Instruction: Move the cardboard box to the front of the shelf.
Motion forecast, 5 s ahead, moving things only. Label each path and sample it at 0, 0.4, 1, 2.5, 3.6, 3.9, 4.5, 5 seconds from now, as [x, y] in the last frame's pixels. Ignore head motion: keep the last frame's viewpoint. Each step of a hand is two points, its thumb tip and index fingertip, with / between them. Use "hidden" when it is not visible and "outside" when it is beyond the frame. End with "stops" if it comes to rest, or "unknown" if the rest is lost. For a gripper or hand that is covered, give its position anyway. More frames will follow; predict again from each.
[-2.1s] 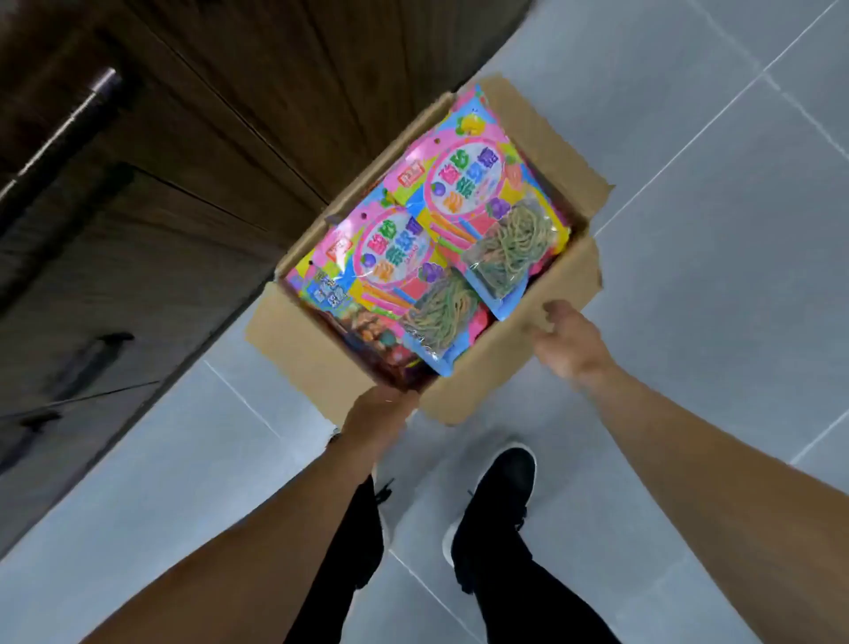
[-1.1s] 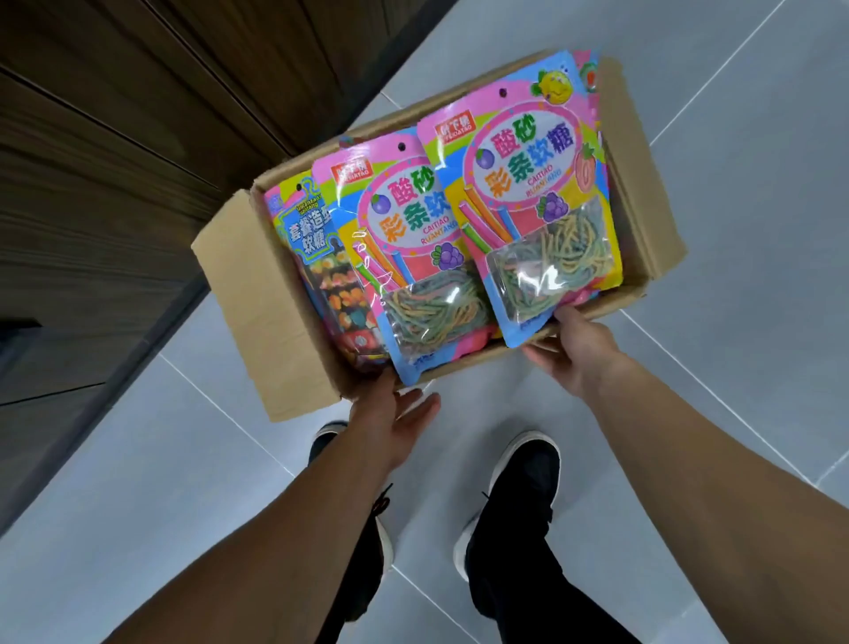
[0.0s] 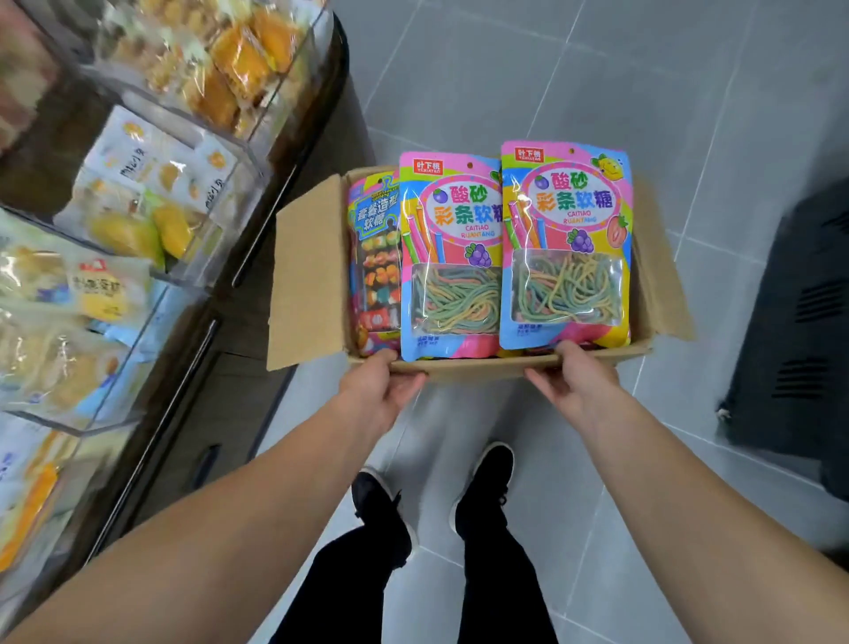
open cardboard box: [484, 272] [564, 67] outside outside outside outside outside outside
colorful noodle gummy packs: [566, 246] outside outside outside outside outside outside outside
colorful noodle gummy packs: [451, 255] outside outside outside outside outside outside outside
left hand: [401, 354]/[406, 358] [428, 167]/[432, 172] outside outside outside outside outside outside
right hand: [547, 344]/[550, 340] [664, 163]/[660, 176] outside outside outside outside outside outside

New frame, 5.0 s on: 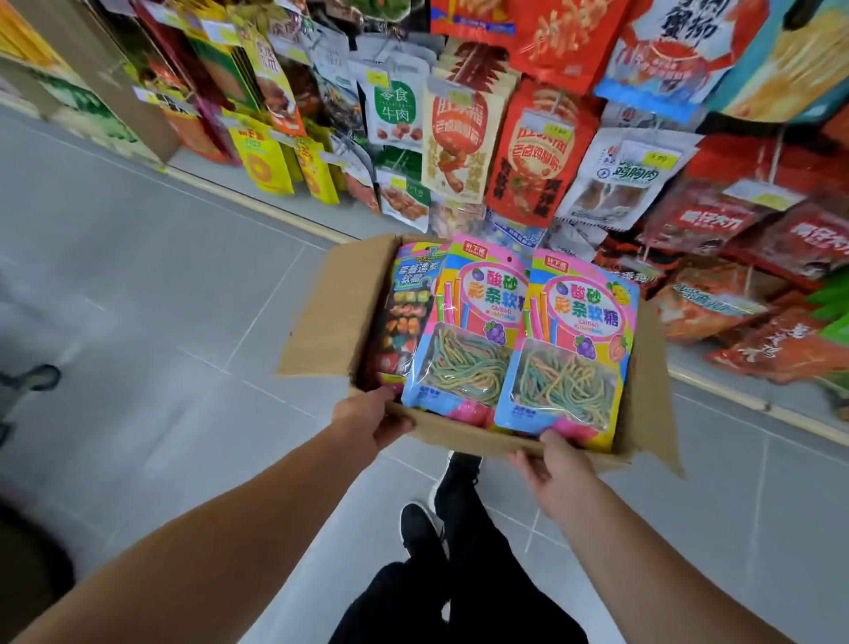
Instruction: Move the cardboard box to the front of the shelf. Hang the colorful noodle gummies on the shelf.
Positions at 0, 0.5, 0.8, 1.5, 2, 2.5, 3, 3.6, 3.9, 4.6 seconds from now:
open cardboard box: [488, 352] [417, 285] [393, 290] [415, 326] [414, 330] [402, 336] stops
colorful noodle gummy packs: [568, 348] [478, 283] [446, 294] [451, 336] [448, 346] [434, 352] [442, 342] [432, 338] [436, 340] [422, 293]
colorful noodle gummy packs: [467, 329] [404, 279] [386, 281] [406, 324] [405, 332] [392, 338] [403, 327] [395, 322] stops
left hand: [401, 395]/[397, 400] [338, 323]/[335, 333] [322, 314]/[320, 324] [361, 351]/[363, 357] [361, 359]/[364, 359] [349, 365]/[352, 366] [359, 351]/[359, 359] [393, 345]/[394, 348] [415, 347]/[413, 349] [392, 297]/[383, 303]
right hand: [530, 430]/[530, 439] [446, 356]/[445, 365] [411, 354]/[412, 364] [424, 378]/[423, 382] [416, 385]/[416, 386] [403, 389]/[404, 392] [410, 377]/[409, 381] [432, 365]/[430, 364] [440, 353]/[443, 359] [435, 312]/[437, 319]

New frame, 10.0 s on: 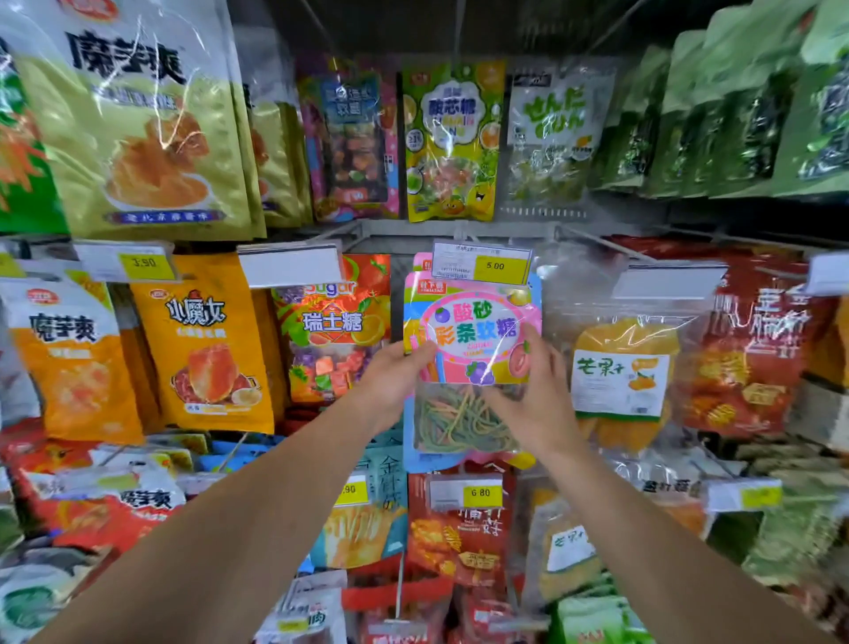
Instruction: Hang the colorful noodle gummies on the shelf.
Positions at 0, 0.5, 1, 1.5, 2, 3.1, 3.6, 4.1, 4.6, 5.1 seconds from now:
colorful noodle gummy packs: [471, 365] [473, 348] [473, 332] [469, 309] stops
left hand: [432, 350]/[439, 369] [418, 372]/[406, 360] [396, 401]/[387, 375] [289, 637]/[293, 588] outside outside outside outside outside outside
right hand: [482, 388]/[522, 327] [475, 371]/[516, 316] [449, 398]/[485, 344] outside/[371, 595] outside outside outside outside outside outside

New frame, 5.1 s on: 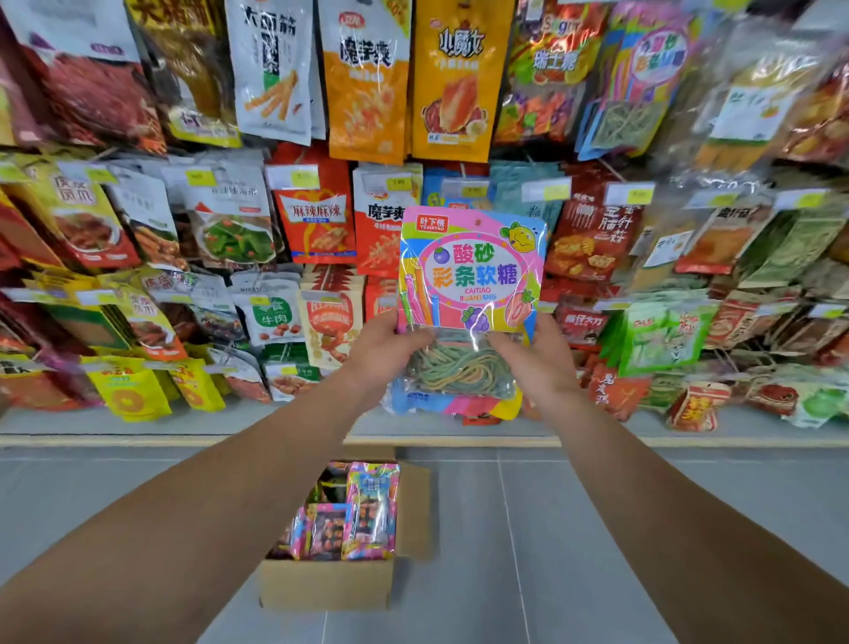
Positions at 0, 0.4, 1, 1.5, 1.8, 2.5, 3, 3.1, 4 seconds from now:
colorful noodle gummy packs: [468, 312] [618, 244] [657, 157] [685, 115] [695, 98] [727, 78] [722, 71] [726, 69] [692, 52]
white and yellow price tag holder: outside outside outside outside outside outside outside outside [714, 1]
left hand: [434, 333]/[433, 335] [581, 265]/[562, 275] [639, 144]/[632, 159] [661, 101]/[652, 122] [660, 97]/[650, 120] [687, 60]/[684, 69] [682, 42]/[671, 60] [679, 47]/[674, 61] [639, 89]/[615, 100]
right hand: [486, 326]/[501, 316] [645, 265]/[658, 255] [668, 179]/[678, 166] [690, 138]/[700, 133] [751, 34]/[781, 0] outside outside outside [653, 113]/[700, 60]

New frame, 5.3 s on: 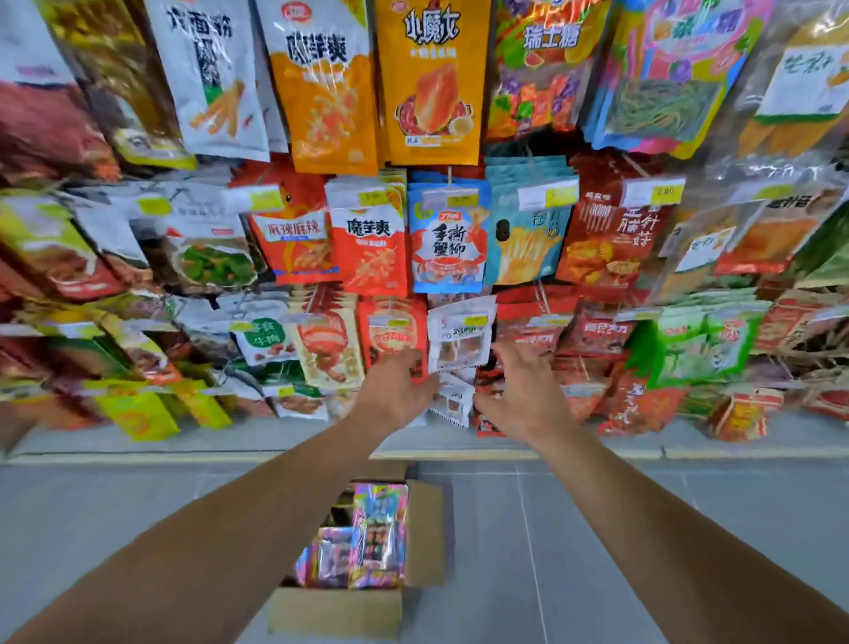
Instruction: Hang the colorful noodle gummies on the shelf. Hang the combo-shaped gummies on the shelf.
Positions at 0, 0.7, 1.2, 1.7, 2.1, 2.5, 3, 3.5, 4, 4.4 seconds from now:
pink combo-shaped gummy packs: [379, 535] [379, 535] [379, 535] [376, 535] [374, 532] [355, 514] [325, 472] [328, 397] [475, 288] [597, 104]
left hand: [437, 376]/[423, 352] [264, 503]/[271, 485] [316, 533]/[316, 521] [351, 542]/[351, 540] [349, 537]/[349, 545] [326, 519]/[332, 522] [279, 483]/[283, 491] [258, 410]/[249, 425] [379, 297]/[345, 327] [536, 80]/[497, 116]
right hand: [478, 395]/[494, 347] [311, 518]/[336, 482] [347, 549]/[362, 529] [375, 554]/[386, 533] [375, 536]/[390, 527] [354, 521]/[365, 516] [319, 485]/[332, 479] [309, 420]/[346, 413] [477, 311]/[556, 277] [641, 107]/[678, 110]

